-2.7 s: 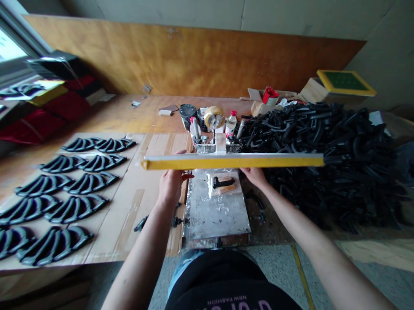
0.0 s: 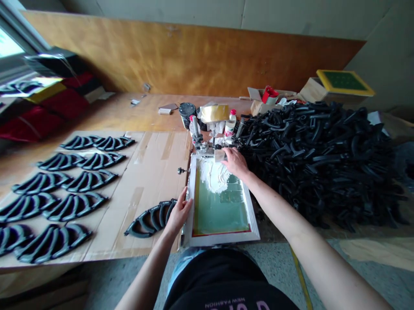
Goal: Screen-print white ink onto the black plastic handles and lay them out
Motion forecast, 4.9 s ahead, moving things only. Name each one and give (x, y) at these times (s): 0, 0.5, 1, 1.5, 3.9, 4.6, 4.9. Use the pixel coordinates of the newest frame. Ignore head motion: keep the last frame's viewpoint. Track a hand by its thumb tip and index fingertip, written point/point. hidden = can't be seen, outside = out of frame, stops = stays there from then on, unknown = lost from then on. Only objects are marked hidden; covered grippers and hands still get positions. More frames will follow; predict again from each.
screen-printing frame with green mesh: (220, 198) (220, 197) (220, 198) (228, 166) (222, 198) (225, 193) (220, 198)
small ink-covered squeegee: (219, 155) (217, 183) (217, 175) (215, 147) (215, 147) (215, 147) (215, 158)
left hand: (193, 199)/(187, 189) (192, 199)/(189, 191) (192, 198)/(188, 191) (175, 160)/(184, 158) (181, 193)/(188, 193) (178, 185)/(187, 186) (191, 201)/(188, 192)
right hand: (224, 160)/(223, 152) (225, 185)/(221, 187) (222, 177)/(217, 173) (245, 159)/(243, 155) (249, 161)/(244, 161) unknown

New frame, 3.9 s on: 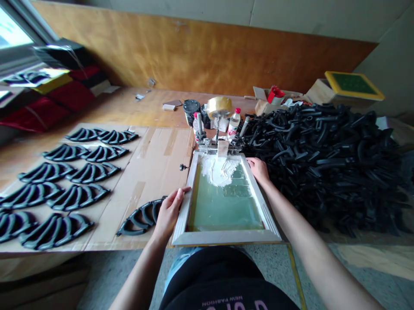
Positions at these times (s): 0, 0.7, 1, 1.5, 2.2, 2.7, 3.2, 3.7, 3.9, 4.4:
screen-printing frame with green mesh: (223, 196) (226, 191) (221, 196) (221, 195) (228, 180) (237, 149) stops
small ink-covered squeegee: (223, 149) (223, 149) (219, 156) (219, 174) (224, 140) stops
fan-shaped bunch of black handles: (151, 212) (151, 212) (151, 212) (151, 212) (151, 212) (151, 212) (151, 212) (134, 199) (130, 199) (127, 192)
black plastic handle: hidden hidden hidden hidden hidden (209, 186) (117, 248) (112, 209) hidden hidden
left hand: (183, 189)/(190, 189) (180, 181)/(189, 183) (192, 198)/(189, 189) (192, 198)/(190, 190) (177, 168)/(188, 168) (197, 198)/(205, 198) (117, 242)/(132, 250) (115, 208)/(119, 214) (127, 207)/(126, 205) (140, 199)/(134, 194)

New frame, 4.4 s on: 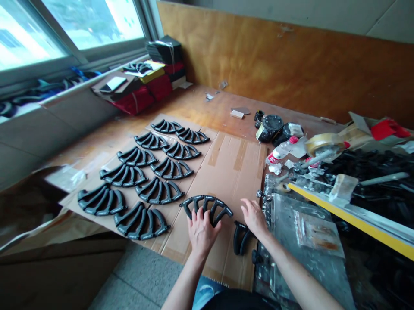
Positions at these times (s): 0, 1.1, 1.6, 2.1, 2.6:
fan-shaped bunch of black handles: (207, 207) (219, 134) (226, 139) stops
black plastic handle: hidden hidden hidden outside (353, 248)
left hand: (218, 219)/(210, 210) (229, 152)/(224, 143) (223, 181)/(217, 169) unknown
right hand: (243, 207)/(239, 200) (239, 209)/(237, 196) (294, 231)/(288, 227) outside/(399, 308) (348, 257)/(347, 242)

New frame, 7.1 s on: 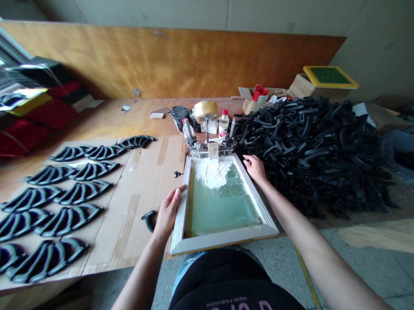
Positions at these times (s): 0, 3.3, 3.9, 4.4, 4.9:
screen-printing frame with green mesh: (219, 200) (218, 194) (218, 199) (218, 199) (221, 164)
small ink-covered squeegee: (213, 151) (213, 151) (215, 180) (215, 177) (214, 142)
left hand: (182, 190)/(186, 187) (174, 181)/(184, 182) (190, 200)/(186, 192) (190, 199)/(185, 192) (165, 161)/(177, 159)

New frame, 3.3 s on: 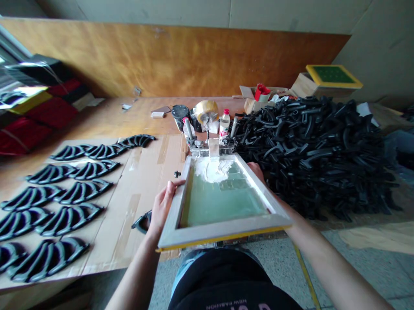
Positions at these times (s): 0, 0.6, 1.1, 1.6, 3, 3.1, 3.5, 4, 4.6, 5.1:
screen-printing frame with green mesh: (219, 195) (219, 199) (219, 200) (222, 164) (217, 161) (217, 161) (219, 159) (221, 196) stops
small ink-covered squeegee: (214, 147) (216, 181) (215, 178) (215, 143) (215, 143) (215, 143) (215, 143) (215, 143) (213, 172) (215, 184)
black plastic handle: hidden hidden hidden hidden (228, 181) (220, 182) (218, 182) hidden hidden hidden
left hand: (174, 183)/(185, 182) (190, 201)/(186, 193) (190, 200)/(185, 192) (165, 161)/(178, 159) (156, 190)/(160, 195) (162, 176)/(167, 180) (162, 154)/(176, 156) (175, 186)/(184, 184) (190, 200)/(187, 193) (190, 199)/(186, 193)

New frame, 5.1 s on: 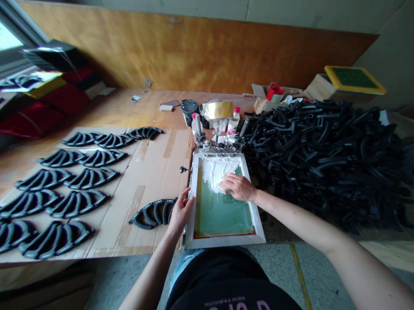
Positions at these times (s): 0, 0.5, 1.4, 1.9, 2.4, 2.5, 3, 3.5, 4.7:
screen-printing frame with green mesh: (223, 198) (228, 182) (229, 159) (229, 159) (226, 193) (225, 199) (222, 197) (222, 198) (240, 144)
small ink-covered squeegee: (224, 185) (224, 143) (224, 143) (224, 143) (224, 143) (224, 143) (221, 178) (222, 182) hidden
black plastic handle: hidden hidden hidden (221, 181) hidden hidden hidden hidden (156, 226)
left hand: (194, 196)/(190, 189) (175, 165)/(187, 165) (133, 230)/(142, 237) (163, 181)/(166, 187) (178, 181)/(190, 180) (187, 193)/(191, 189) (194, 200)/(193, 193) (194, 199)/(192, 192) (152, 225)/(167, 229)
right hand: (225, 187)/(221, 187) (252, 149)/(251, 146) (261, 183)/(256, 184) (220, 186)/(220, 184) unknown

